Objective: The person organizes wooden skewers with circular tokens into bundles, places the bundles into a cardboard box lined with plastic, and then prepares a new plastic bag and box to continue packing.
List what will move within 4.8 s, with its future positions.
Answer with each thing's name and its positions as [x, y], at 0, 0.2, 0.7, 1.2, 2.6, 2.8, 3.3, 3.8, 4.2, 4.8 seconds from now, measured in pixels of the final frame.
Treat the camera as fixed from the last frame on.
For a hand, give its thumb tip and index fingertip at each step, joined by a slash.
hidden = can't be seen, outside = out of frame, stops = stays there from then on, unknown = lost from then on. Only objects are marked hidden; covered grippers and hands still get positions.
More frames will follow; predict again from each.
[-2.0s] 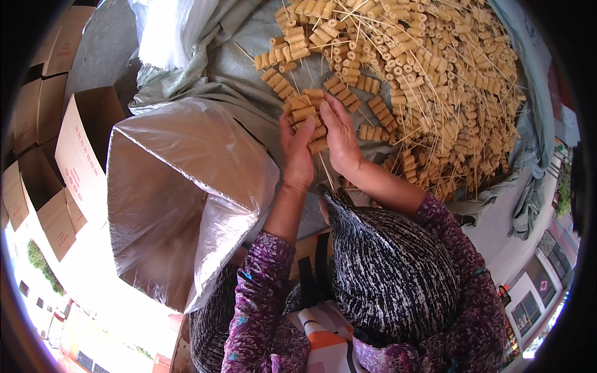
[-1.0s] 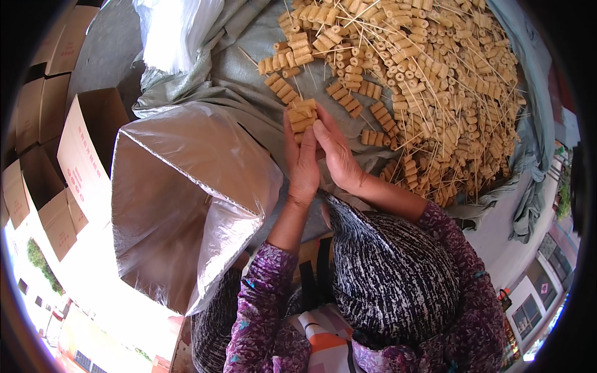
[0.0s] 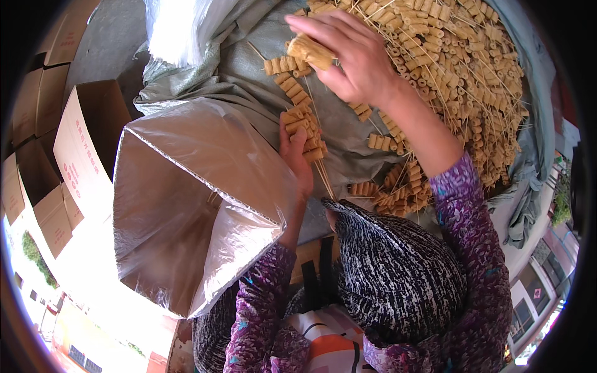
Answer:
bundle of skewers with tan rings: [305, 131] [303, 129] [309, 122] [306, 133] [302, 127] [298, 125] [309, 133] [389, 133] [341, 173] [210, 158]
wooden skewer with tan rings: [312, 52] [343, 82] [327, 114] hidden hidden hidden hidden hidden hidden hidden
wooden skewer with tan rings: [284, 64] [284, 64] [284, 64] [284, 64] [326, 121] [322, 118] [331, 126] hidden hidden hidden
left hand: [302, 128]/[299, 114] [298, 128]/[297, 111] [302, 129]/[304, 108] [300, 132]/[311, 120] [285, 131]/[297, 113] [278, 130]/[294, 112] [287, 133]/[305, 117] [396, 161]/[357, 100] [331, 251]/[294, 75] [232, 177]/[216, 139]
right hand: [311, 60]/[296, 20] [342, 97]/[336, 69] [331, 120]/[326, 118] [322, 132]/[318, 120] [328, 136]/[332, 128] [327, 136]/[327, 129] [335, 140]/[335, 138] [396, 109]/[357, 98] [366, 111]/[337, 81] [282, 186]/[232, 145]

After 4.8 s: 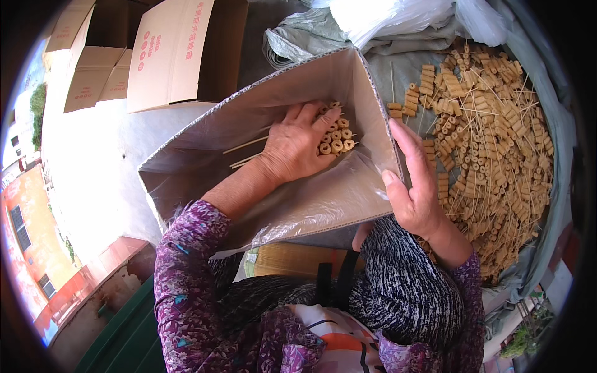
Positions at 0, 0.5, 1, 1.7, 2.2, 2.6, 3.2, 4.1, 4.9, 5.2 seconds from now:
bundle of skewers with tan rings: [322, 119] [316, 109] [316, 109] [314, 109] [315, 109] [316, 109] [312, 106] [305, 114] stops
plastic-lined cardboard box: [285, 157] [289, 168] [292, 171] [294, 169] [292, 166] [291, 166] [279, 157] [280, 166] [284, 167] [286, 162]
left hand: [327, 146]/[339, 109] [324, 126]/[340, 108] [320, 124]/[337, 107] [318, 126]/[333, 104] [320, 131]/[330, 102] [329, 133]/[329, 100] [319, 122]/[318, 97] [313, 147]/[304, 121] [308, 166]/[312, 157] [321, 170]/[320, 161]
right hand: [394, 173]/[395, 122] [399, 188]/[403, 138] [397, 192]/[400, 143] [398, 188]/[400, 140] [397, 188]/[399, 136] [397, 187]/[397, 137] [389, 175]/[384, 134] [392, 177]/[374, 149] [396, 184]/[378, 153] [394, 175]/[376, 147]

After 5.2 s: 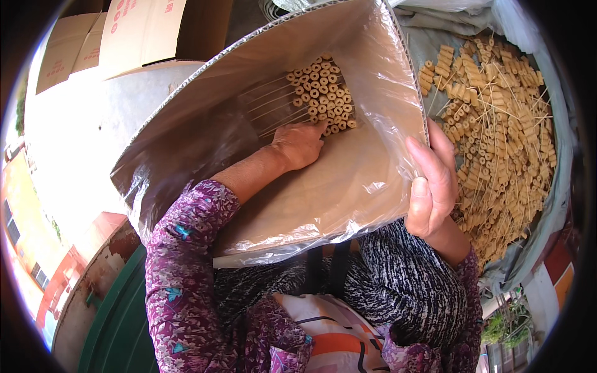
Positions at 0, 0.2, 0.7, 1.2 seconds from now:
left hand: [319, 142]/[318, 130] [320, 142]/[322, 126] [319, 133]/[320, 111] [314, 118]/[310, 92]

